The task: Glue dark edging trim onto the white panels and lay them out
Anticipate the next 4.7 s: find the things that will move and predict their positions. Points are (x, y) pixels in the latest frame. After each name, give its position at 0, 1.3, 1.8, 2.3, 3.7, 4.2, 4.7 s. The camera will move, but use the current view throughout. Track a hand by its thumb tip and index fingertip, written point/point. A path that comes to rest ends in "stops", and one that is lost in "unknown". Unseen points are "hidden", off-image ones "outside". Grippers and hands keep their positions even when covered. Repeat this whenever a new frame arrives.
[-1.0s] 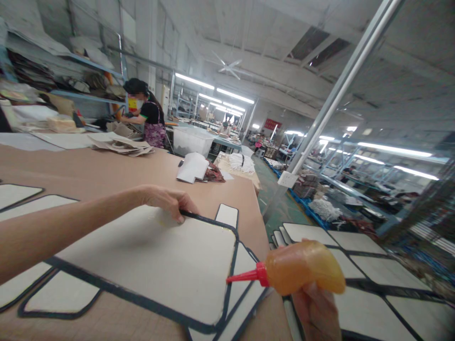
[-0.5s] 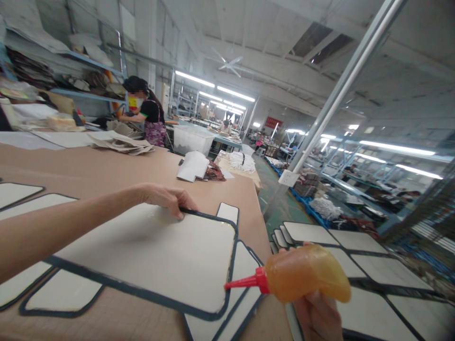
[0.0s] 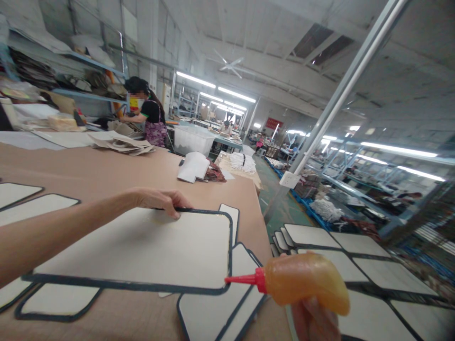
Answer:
glue bottle with red nozzle: (300, 279) (276, 268) (264, 268) hidden (245, 282) (247, 274) (249, 267)
white panel with dark trim: (142, 248) (149, 265) (143, 267) (151, 268) (171, 252) (177, 245) (176, 240)
left hand: (181, 223)/(193, 226) (176, 229)/(190, 222) (173, 226)/(187, 219) (176, 222)/(188, 215) (187, 214)/(195, 207) (189, 210)/(195, 204) (184, 207)/(190, 200)
right hand: (306, 290)/(310, 261) (274, 272)/(295, 265) (257, 276)/(276, 261) unknown

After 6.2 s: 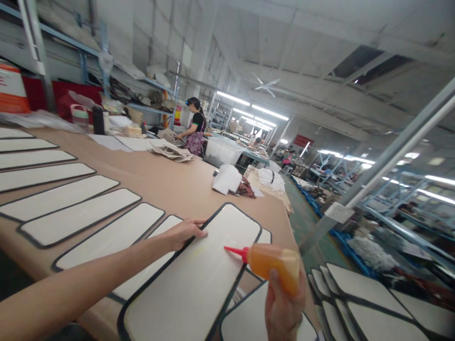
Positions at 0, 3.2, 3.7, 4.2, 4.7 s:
glue bottle with red nozzle: (270, 263) hidden hidden outside outside
white panel with dark trim: (247, 317) (247, 317) outside (316, 323) (370, 337)
left hand: (211, 237)/(216, 225) (248, 295)/(250, 280) (278, 300)/(271, 281) (312, 298)/(312, 298) (334, 310)/(333, 315)

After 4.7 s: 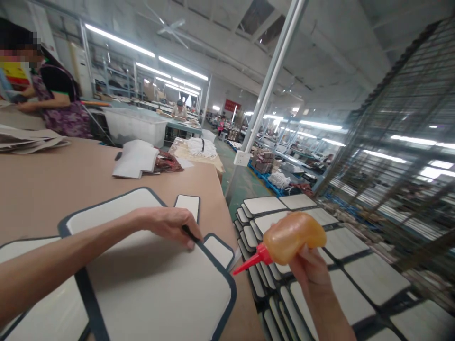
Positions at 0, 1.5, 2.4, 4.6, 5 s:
glue bottle with red nozzle: (290, 238) (316, 253) (308, 261) (291, 259) (281, 259)
white panel with dark trim: (153, 279) (174, 335) (166, 332) hidden (157, 309)
left hand: (193, 249)/(198, 252) (211, 269)/(199, 272) (198, 252)/(185, 258) unknown
right hand: (301, 240)/(291, 217) (331, 261)/(317, 228) (315, 269)/(312, 240) (292, 262)/(304, 251) (285, 261)/(295, 250)

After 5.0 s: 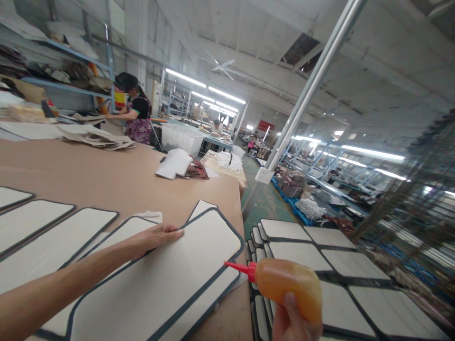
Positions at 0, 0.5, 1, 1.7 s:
glue bottle with red nozzle: (284, 284) (274, 282) (271, 283) (280, 296)
white panel with dark trim: (160, 282) (154, 284) (157, 283) (184, 276)
left hand: (186, 232)/(184, 245) (187, 229)/(184, 239) (192, 226)/(188, 234) (210, 218)/(203, 222)
right hand: (287, 286)/(303, 280) (276, 284)/(290, 273) (273, 288)/(289, 271) (282, 303)/(297, 284)

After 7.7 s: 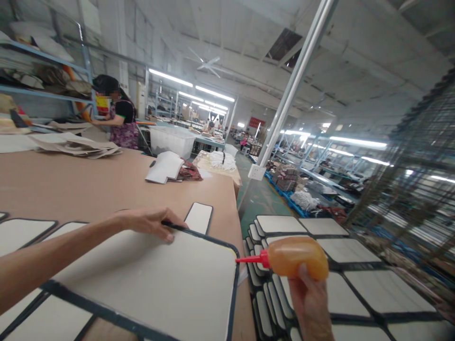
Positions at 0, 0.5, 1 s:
glue bottle with red nozzle: (294, 258) (297, 268) (296, 277)
right hand: (300, 260)/(307, 248) (303, 273)/(307, 250) (302, 284)/(297, 256)

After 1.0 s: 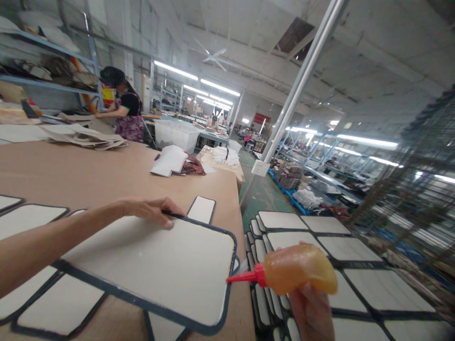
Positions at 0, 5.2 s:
glue bottle with red nozzle: (296, 268) (238, 282)
right hand: (302, 274)/(298, 248) (236, 286)/(240, 278)

